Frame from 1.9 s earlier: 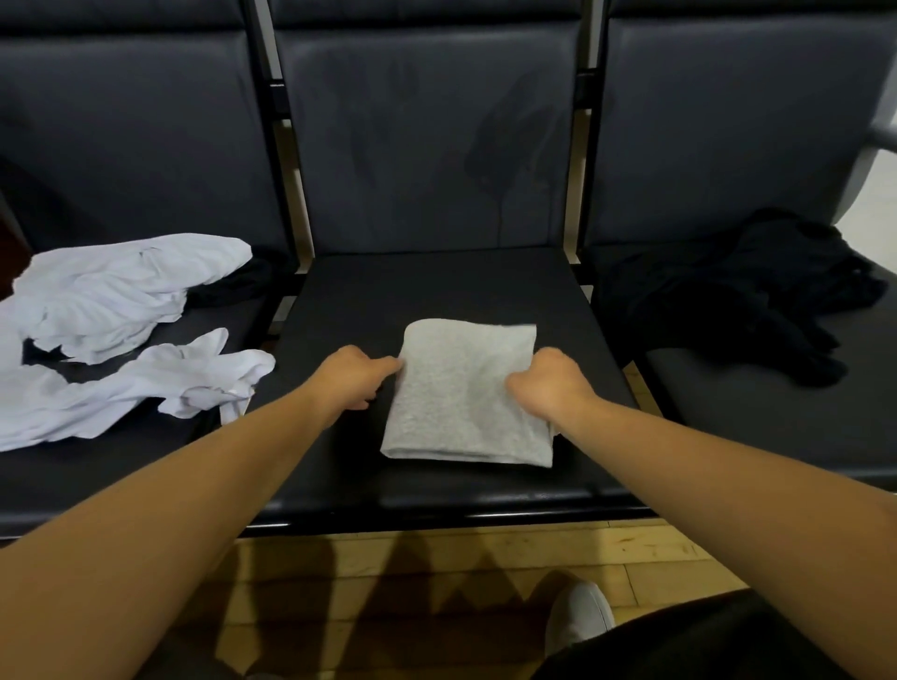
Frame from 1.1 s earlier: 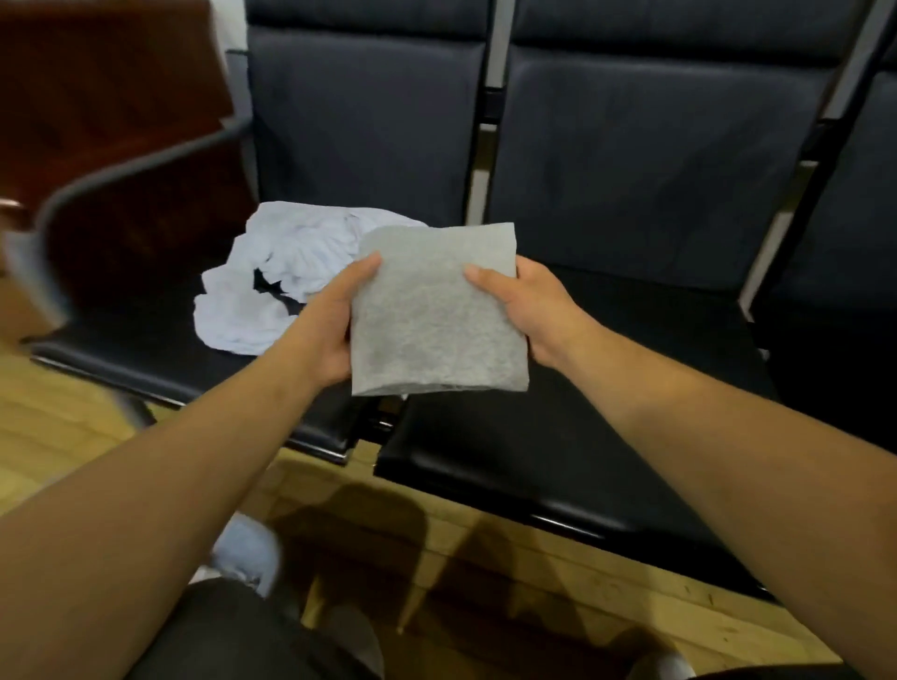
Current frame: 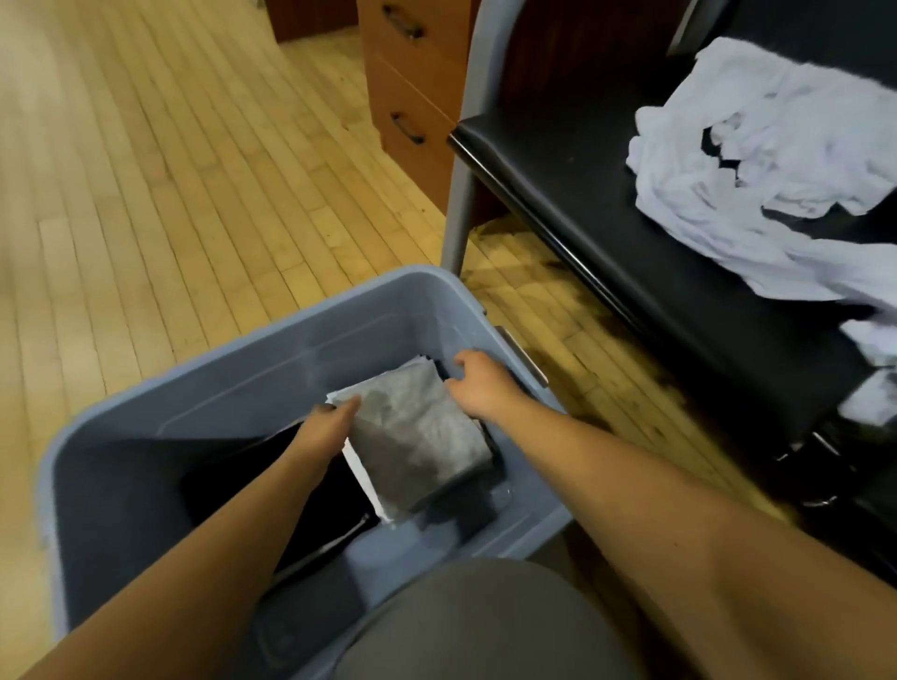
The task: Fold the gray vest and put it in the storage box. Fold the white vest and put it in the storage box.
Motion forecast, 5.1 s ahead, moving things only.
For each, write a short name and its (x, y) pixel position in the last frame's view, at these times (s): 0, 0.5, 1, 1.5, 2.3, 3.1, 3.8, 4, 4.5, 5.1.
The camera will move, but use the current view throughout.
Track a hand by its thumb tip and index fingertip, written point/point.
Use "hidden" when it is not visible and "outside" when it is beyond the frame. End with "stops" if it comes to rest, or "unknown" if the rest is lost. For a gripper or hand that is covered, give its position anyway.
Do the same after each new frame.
white vest: (764, 252) (764, 252) (764, 252) (771, 272) outside outside outside outside outside hidden
left hand: (359, 394)/(356, 401) (516, 193)/(523, 198) (778, 170)/(770, 156) (784, 181)/(745, 196) unknown
right hand: (452, 376)/(462, 366) (663, 194)/(650, 206) outside (802, 178)/(816, 196) unknown

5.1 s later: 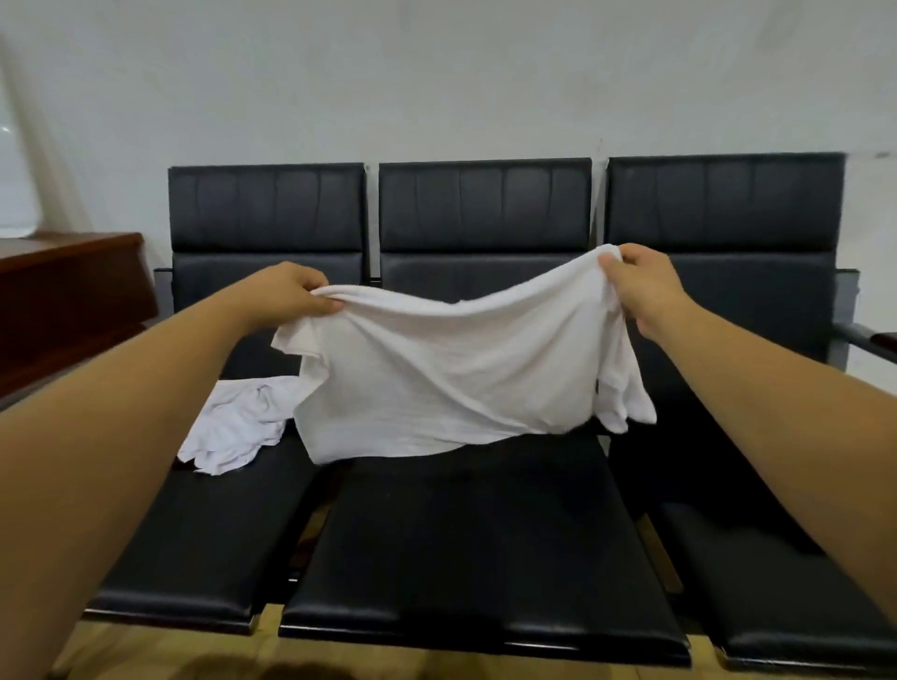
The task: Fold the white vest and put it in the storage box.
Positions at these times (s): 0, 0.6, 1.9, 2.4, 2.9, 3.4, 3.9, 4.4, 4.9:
white vest: (455, 372) (471, 470) (429, 519) (436, 500) (435, 501) (436, 506) (430, 514) (437, 486) (427, 510)
left hand: (343, 311)/(324, 320) (473, 333)/(470, 342) (362, 464)/(363, 463) (339, 441)/(335, 449) (347, 445)/(350, 442) (355, 447)/(358, 446) (367, 448)/(373, 449) (353, 427)/(360, 428) (349, 464)/(353, 466)
right hand: (606, 255)/(601, 267) (504, 394)/(496, 394) (506, 469)/(506, 478) (533, 454)/(523, 454) (526, 434)/(520, 433) (520, 438)/(518, 433) (520, 531)/(537, 527) (543, 440)/(537, 444) (495, 478)/(523, 475)

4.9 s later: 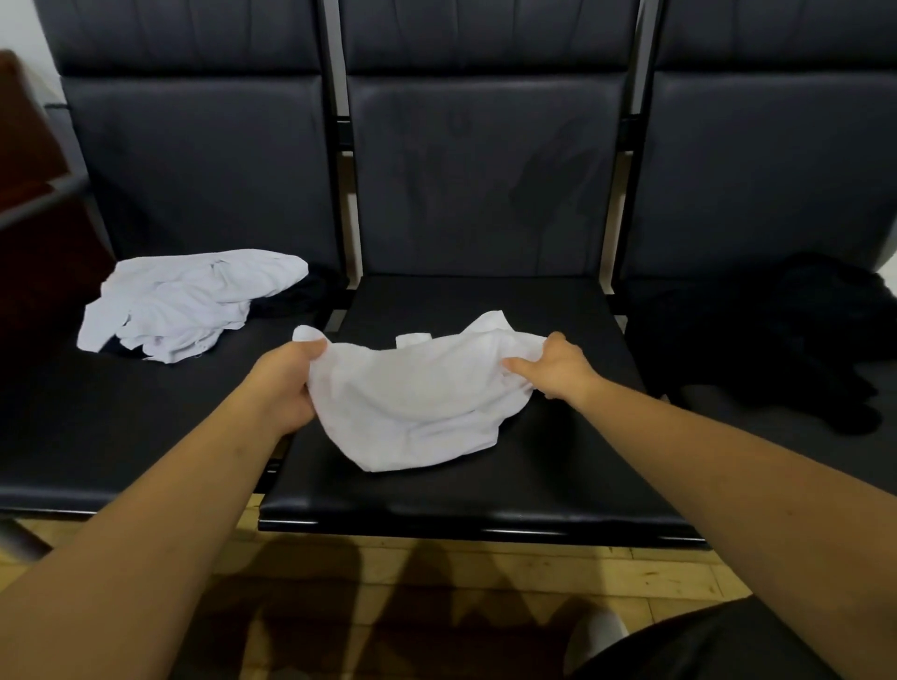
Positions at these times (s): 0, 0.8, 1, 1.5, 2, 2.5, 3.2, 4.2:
white vest: (421, 397) (426, 333) (421, 309) (448, 310) (468, 319) (478, 290) (479, 279) (475, 161)
left hand: (323, 348)/(330, 351) (282, 216)/(310, 216) (233, 135)/(262, 138) (250, 80)/(271, 99) (258, 115)/(274, 125) (285, 126)/(303, 125) (257, 82)/(257, 92) outside
right hand: (500, 361)/(530, 358) (577, 262)/(561, 270) (565, 244)/(539, 248) (622, 195)/(576, 208) (634, 204)/(609, 217) (645, 164)/(643, 143) (689, 139)/(687, 128) (680, 7)/outside

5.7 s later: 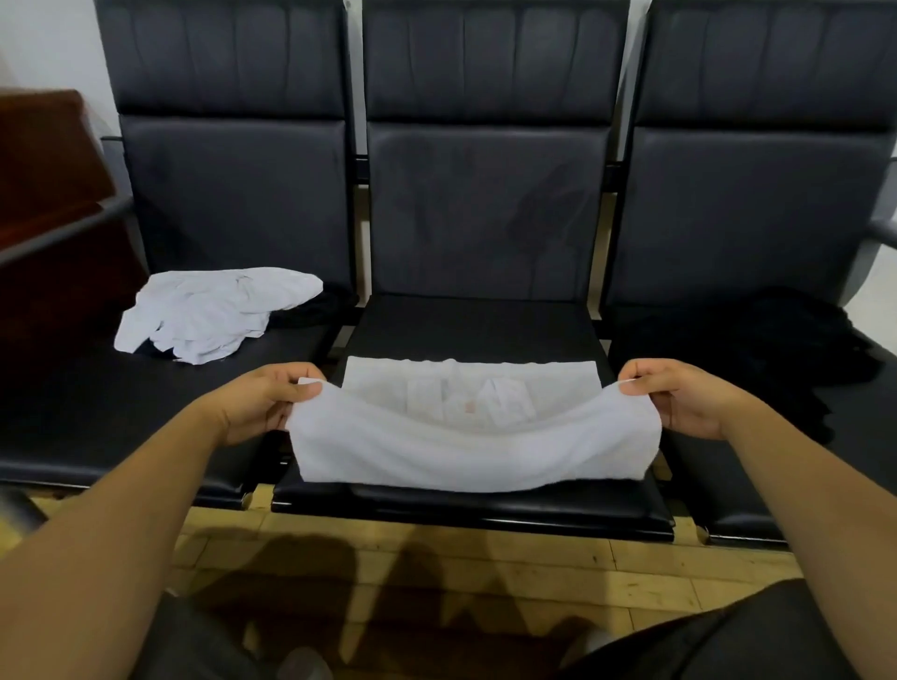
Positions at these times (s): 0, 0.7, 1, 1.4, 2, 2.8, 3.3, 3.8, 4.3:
white vest: (472, 428) (476, 426) (475, 433) (462, 435) (472, 419) (459, 447) (460, 443) (459, 416) (366, 357)
left hand: (326, 399)/(325, 401) (348, 342)/(350, 350) (350, 349)/(350, 358) (367, 369)/(326, 366) (360, 391)/(354, 396) (494, 338)/(491, 361) (424, 383)/(407, 393) (431, 338)/(436, 346) (278, 316)/(301, 315)
right hand: (619, 391)/(622, 395) (593, 348)/(593, 352) (591, 350)/(594, 355) (550, 361)/(562, 349) (489, 414)/(480, 392) (514, 353)/(483, 382) (521, 407)/(524, 405) (498, 387)/(511, 391) (351, 270)/(368, 275)

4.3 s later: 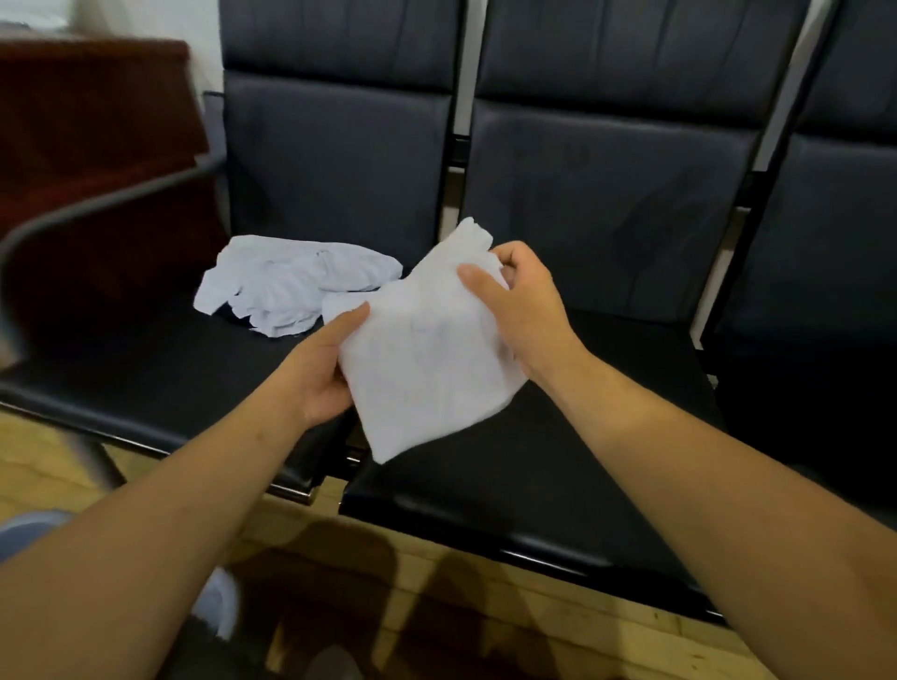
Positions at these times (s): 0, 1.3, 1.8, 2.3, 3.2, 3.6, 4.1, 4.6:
white vest: (428, 351) outside outside outside hidden hidden hidden hidden
white vest: (292, 273) (292, 273) (292, 273) (293, 277) (314, 194) (367, 20) (557, 173) (591, 238)
left hand: (371, 305)/(392, 306) outside (7, 400)/(29, 398) (250, 342)/(236, 301) (218, 162)/(233, 170) outside outside outside
right hand: (466, 264)/(481, 272) (85, 593)/(89, 595) (180, 347)/(178, 351) (290, 326)/(290, 315) (370, 65)/(354, 62) outside outside outside

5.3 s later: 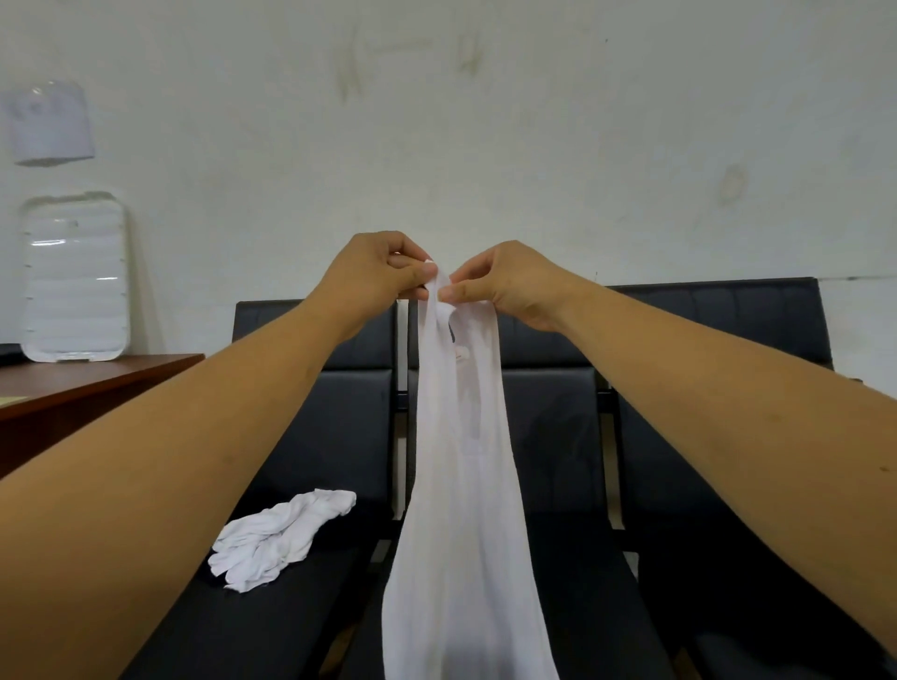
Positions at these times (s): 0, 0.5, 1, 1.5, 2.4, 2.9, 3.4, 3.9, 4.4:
white vest: (465, 491) (472, 512) (470, 534) (478, 577) (467, 596) (452, 630) (451, 563) (461, 555) (470, 541)
left hand: (433, 268)/(428, 269) (494, 388)/(477, 377) (452, 342)/(443, 340) (470, 466)/(477, 483) (404, 451)/(405, 461) (353, 530)/(359, 510) (361, 455)/(362, 462) (332, 449)/(333, 440) (359, 435)/(359, 431)
right hand: (439, 296)/(444, 295) (444, 286)/(443, 286) (471, 465)/(460, 456) (473, 419)/(479, 413) (533, 489)/(514, 483) (561, 486)/(553, 480) (569, 456)/(565, 459) (592, 453)/(589, 457) (595, 436)/(603, 436)

